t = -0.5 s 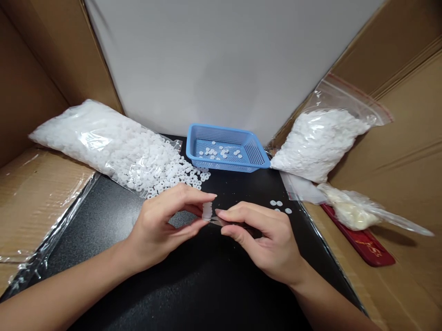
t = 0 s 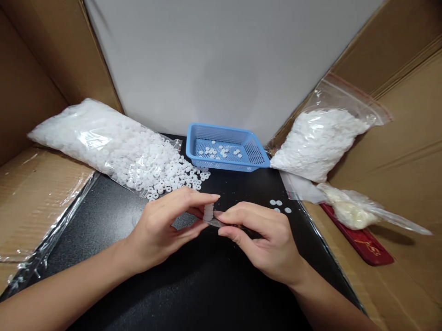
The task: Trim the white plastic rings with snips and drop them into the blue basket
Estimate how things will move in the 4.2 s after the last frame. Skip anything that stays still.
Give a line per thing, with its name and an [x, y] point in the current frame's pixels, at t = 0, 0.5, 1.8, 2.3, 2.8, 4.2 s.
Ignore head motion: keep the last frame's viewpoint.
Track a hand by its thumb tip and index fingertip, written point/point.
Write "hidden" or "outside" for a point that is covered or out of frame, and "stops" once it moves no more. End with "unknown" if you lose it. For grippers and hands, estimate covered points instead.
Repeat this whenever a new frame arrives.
small metal thread snips: [220, 223] [220, 224] [242, 212] [224, 222] [222, 223] [243, 219]
left hand: [208, 222]/[224, 204] [207, 224]/[224, 201] [214, 226]/[218, 191] [210, 220]/[216, 186] [211, 223]/[216, 189] [214, 225]/[212, 182]
right hand: [220, 226]/[217, 225] [220, 227]/[217, 225] [224, 212]/[226, 208] [224, 224]/[219, 218] [221, 225]/[215, 218] [214, 232]/[226, 204]

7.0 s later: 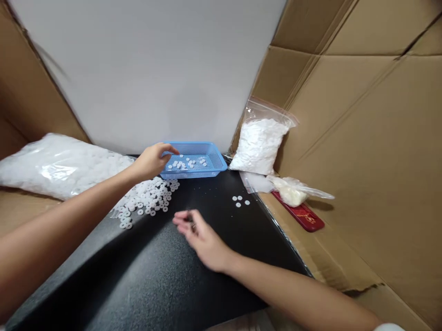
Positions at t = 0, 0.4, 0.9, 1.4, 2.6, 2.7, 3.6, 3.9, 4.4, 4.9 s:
small metal thread snips: [191, 222] [185, 210] [180, 208] [168, 222] [183, 229] stops
left hand: [169, 157]/[177, 157] [140, 203]/[143, 203] [155, 223]/[155, 222] [145, 225]/[149, 219] [161, 231]/[166, 241] [162, 229]/[170, 237] [161, 228]/[167, 228] [161, 226]/[166, 226] [161, 225]/[170, 222] [164, 244]/[167, 240]
right hand: [194, 215]/[191, 208] [179, 211]/[177, 209] [172, 211]/[170, 210] [156, 224]/[157, 226] [159, 239]/[162, 230] [161, 237]/[161, 229] [164, 239]/[157, 229] stops

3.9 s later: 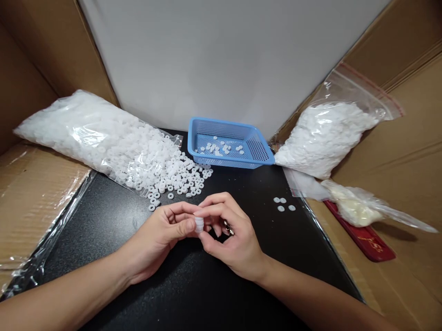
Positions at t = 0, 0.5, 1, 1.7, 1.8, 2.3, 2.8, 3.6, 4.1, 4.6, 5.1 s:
small metal thread snips: [227, 228] [229, 226] [233, 229] [231, 227] [230, 225] [228, 226] [228, 227] [234, 224] [224, 211] [216, 216] [210, 218]
stack of white plastic rings: [199, 224] [199, 223] [201, 227] [201, 227] [202, 224] [200, 229] [200, 228] [200, 236] [198, 217] stops
left hand: [206, 221]/[205, 218] [206, 220]/[209, 213] [203, 240]/[204, 233] [208, 226]/[211, 237] [208, 225]/[213, 234] [207, 221]/[213, 234] [201, 214]/[209, 236] [204, 234]/[207, 231] [201, 220]/[204, 198] [200, 219]/[200, 204] [204, 222]/[203, 207]
right hand: [201, 229]/[195, 219] [199, 228]/[197, 218] [201, 231]/[197, 222] [199, 235]/[195, 221] [199, 233]/[197, 220] [198, 237]/[197, 224] [200, 239]/[195, 223] [203, 236]/[194, 216] [223, 215]/[211, 186] [219, 220]/[213, 188] [214, 222]/[203, 191]

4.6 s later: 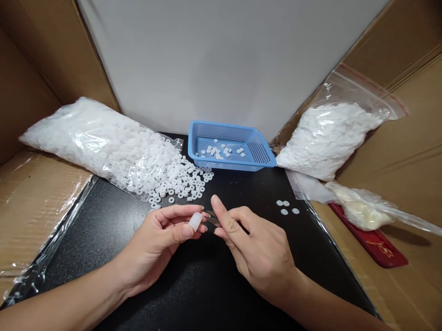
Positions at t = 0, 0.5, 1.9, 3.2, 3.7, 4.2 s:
small metal thread snips: [216, 222] [211, 223] [210, 228] [236, 239] [237, 225] [218, 221]
stack of white plastic rings: [195, 221] [196, 223] [197, 225] [206, 236] [199, 228] [197, 235]
left hand: [201, 225]/[200, 209] [205, 228]/[203, 212] [206, 227]/[203, 213] [210, 242]/[212, 218] [210, 235]/[208, 210] [211, 241]/[205, 228]
right hand: [220, 225]/[213, 193] [215, 227]/[203, 196] [215, 227]/[203, 205] [212, 232]/[205, 228] [218, 223]/[223, 226] [198, 237]/[204, 234]

